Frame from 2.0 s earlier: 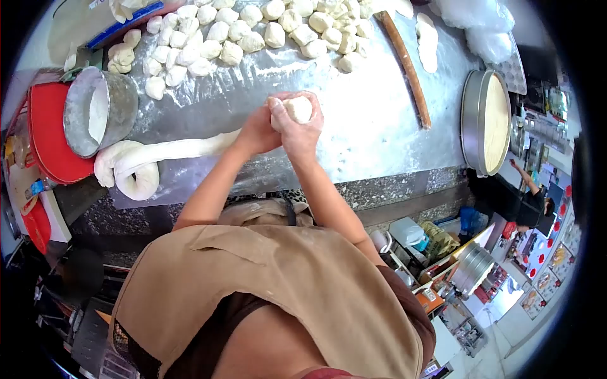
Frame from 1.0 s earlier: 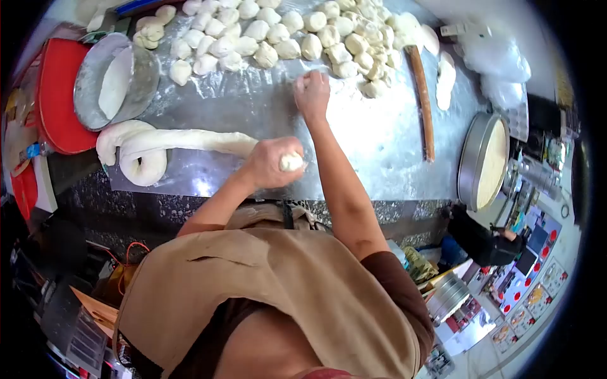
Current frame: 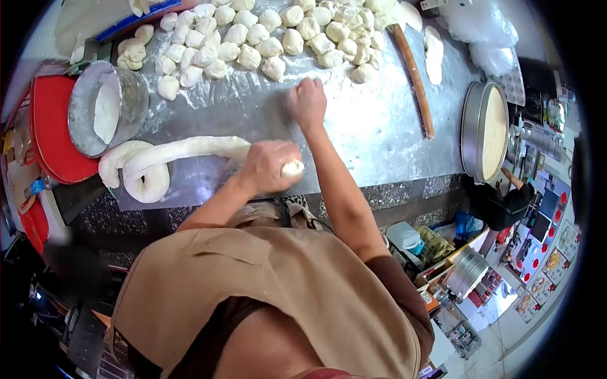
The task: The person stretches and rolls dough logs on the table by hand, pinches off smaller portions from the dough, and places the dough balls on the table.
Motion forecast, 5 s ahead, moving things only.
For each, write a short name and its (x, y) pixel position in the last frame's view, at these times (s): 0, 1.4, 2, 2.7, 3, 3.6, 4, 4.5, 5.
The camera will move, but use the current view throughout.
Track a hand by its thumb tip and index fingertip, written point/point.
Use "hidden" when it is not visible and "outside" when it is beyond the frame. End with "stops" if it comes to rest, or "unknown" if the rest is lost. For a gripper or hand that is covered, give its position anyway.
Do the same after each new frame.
long dough log: (180, 149) (160, 157) (151, 159) (146, 169) (145, 167) (135, 176) (144, 178) (161, 189) (165, 195)
small dough ball: (305, 91) (298, 74) stops
small dough ball: hidden hidden (265, 124) (242, 81) stops
left hand: (291, 149)/(284, 138) (263, 146)/(256, 134) (254, 152)/(250, 138) (248, 157)/(244, 137) (247, 152)/(244, 136) (222, 150)/(217, 143) (242, 165)/(237, 146) (265, 162)/(258, 154) (264, 171)/(260, 147)
right hand: (288, 95)/(296, 86) (253, 156)/(255, 129) (241, 122)/(248, 114) (232, 152)/(240, 133) (231, 138)/(238, 131) (236, 139)/(244, 106) (226, 159)/(236, 143) (293, 116)/(305, 101) (255, 157)/(265, 139)

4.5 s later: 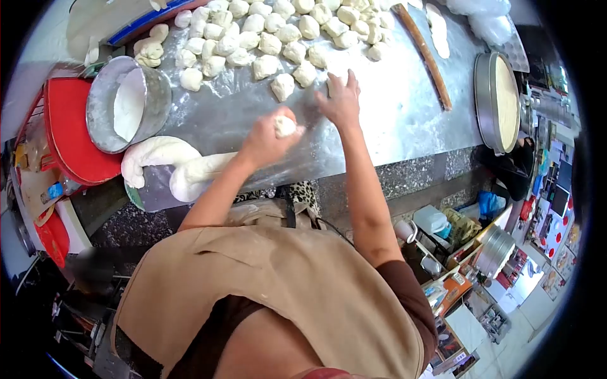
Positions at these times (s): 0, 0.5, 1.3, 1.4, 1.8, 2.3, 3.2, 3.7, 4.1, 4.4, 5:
long dough log: (194, 172) (198, 180) (204, 182) (205, 181) (207, 183) (205, 180) (226, 164) (286, 166) (303, 148) (305, 141) (233, 134)
left hand: (302, 135)/(294, 128) (300, 147)/(293, 125) (305, 139)/(301, 124) (305, 149)/(300, 129) (306, 148)/(304, 129) (292, 144)/(286, 136) (322, 152)/(315, 142) (263, 162)/(268, 146) (282, 163)/(291, 136) (266, 166)/(266, 140) (187, 153)/(181, 131)
right hand: (320, 94)/(330, 79) (293, 129)/(300, 111) (290, 147)/(292, 120) (293, 141)/(295, 122) (291, 135)/(294, 127) (294, 140)/(300, 111) (332, 123)/(345, 100) (408, 171)/(401, 155) (423, 125)/(420, 125) (441, 120)/(443, 121) (241, 130)/(254, 108)

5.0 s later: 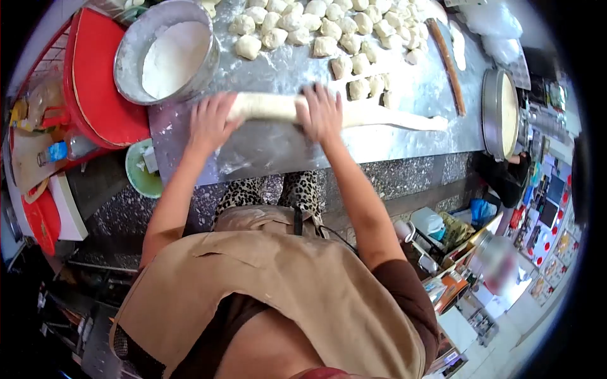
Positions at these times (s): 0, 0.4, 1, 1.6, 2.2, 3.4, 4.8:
long dough log: (289, 109) (299, 104) (326, 120) (335, 126) (335, 102) (330, 131) (297, 136)
left hand: (232, 122)/(230, 98) (202, 120)/(201, 111) (320, 163)/(321, 142) (293, 129)/(284, 101) (252, 107)/(244, 80) (254, 141)/(253, 112) (219, 169)/(212, 149)
right hand: (299, 106)/(312, 87) (316, 107)/(329, 91) (326, 132)/(338, 114) (357, 132)/(372, 115) (381, 115)/(390, 101) (380, 142)/(395, 128) (377, 120)/(371, 118)

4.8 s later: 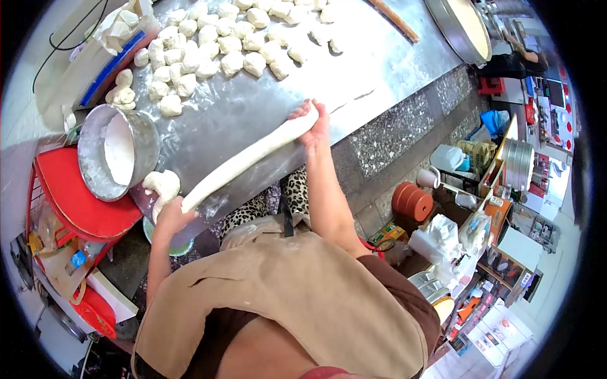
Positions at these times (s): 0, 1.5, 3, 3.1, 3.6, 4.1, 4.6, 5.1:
long dough log: (249, 157) (270, 134) (240, 153) (237, 156) (233, 161) (214, 184) (214, 182) (201, 209)
left hand: (201, 216)/(191, 202) (203, 206)/(188, 203) (336, 100)/(322, 91) (329, 108)/(314, 95) (326, 110)/(317, 102) (307, 127)/(295, 111) (305, 122)/(297, 116) (286, 138)/(272, 118)
right hand: (317, 99)/(310, 101) (343, 58)/(341, 54) (315, 105)/(310, 91) (316, 101)/(311, 88) (309, 81)/(313, 71) (299, 110)/(299, 100) (289, 89)/(294, 81) (273, 128)/(273, 114)

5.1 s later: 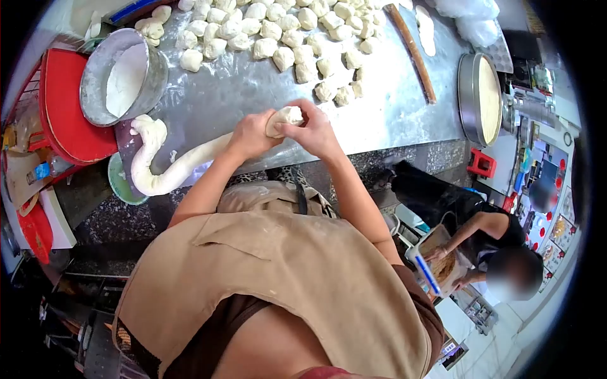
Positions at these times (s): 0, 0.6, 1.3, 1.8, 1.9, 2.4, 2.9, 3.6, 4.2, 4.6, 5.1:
long dough log: (180, 169) (167, 178) (157, 180) (148, 182) (147, 182) (142, 178) (143, 181) (140, 183) (142, 180) (141, 182) (157, 172)
small dough ball: hidden hidden hidden hidden hidden (238, 60) (224, 63) stops
small dough ball: hidden hidden hidden hidden hidden hidden hidden hidden (221, 80) (241, 82) (241, 82)
left hand: (284, 138)/(278, 114) (270, 120)/(262, 114) (257, 117)/(248, 110) (249, 128)/(237, 106) (249, 125)/(238, 108) (230, 115)/(221, 114) (234, 127)/(225, 109) (220, 131)/(209, 118) (216, 134)/(207, 129) (214, 139)/(199, 123) (243, 140)/(235, 133)
right hand: (278, 125)/(283, 112) (278, 117)/(282, 93) (253, 79)/(260, 73) (234, 113)/(238, 99) (226, 112)/(231, 93) (234, 90)/(235, 64) (209, 122)/(212, 105) (206, 133)/(203, 116) (200, 92)/(204, 78) (201, 142)/(196, 123) (225, 120)/(232, 111)

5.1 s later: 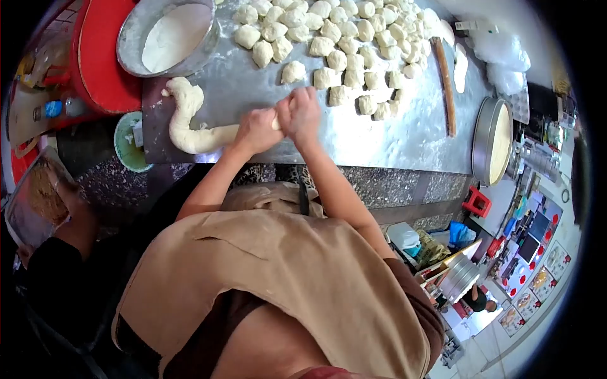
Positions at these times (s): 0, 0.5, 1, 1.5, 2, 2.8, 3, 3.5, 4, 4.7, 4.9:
long dough log: (188, 140) (233, 130) (341, 140) (331, 136) (275, 127) (293, 130) (298, 131) (281, 129) (277, 136) (261, 130) (259, 133)
small dough ball: hidden hidden hidden hidden hidden hidden hidden hidden hidden (345, 136) (360, 130)
left hand: (288, 129)/(280, 120) (317, 148)/(318, 116) (296, 140)/(298, 118) (248, 133)/(244, 118) (319, 161)/(334, 130) (361, 157)/(360, 146) (366, 158)/(365, 149) (353, 160)/(355, 139) (352, 156)/(348, 146) (334, 147)/(332, 137) (335, 146)/(328, 138)
right hand: (276, 104)/(285, 98) (295, 143)/(298, 118) (419, 152)/(416, 151) (408, 136)/(405, 137) (371, 136)/(368, 138) (369, 138)/(374, 140) (383, 132)/(386, 135) (347, 149)/(352, 134) (366, 135)/(379, 128) (339, 126)/(348, 123) (355, 129)/(369, 121)

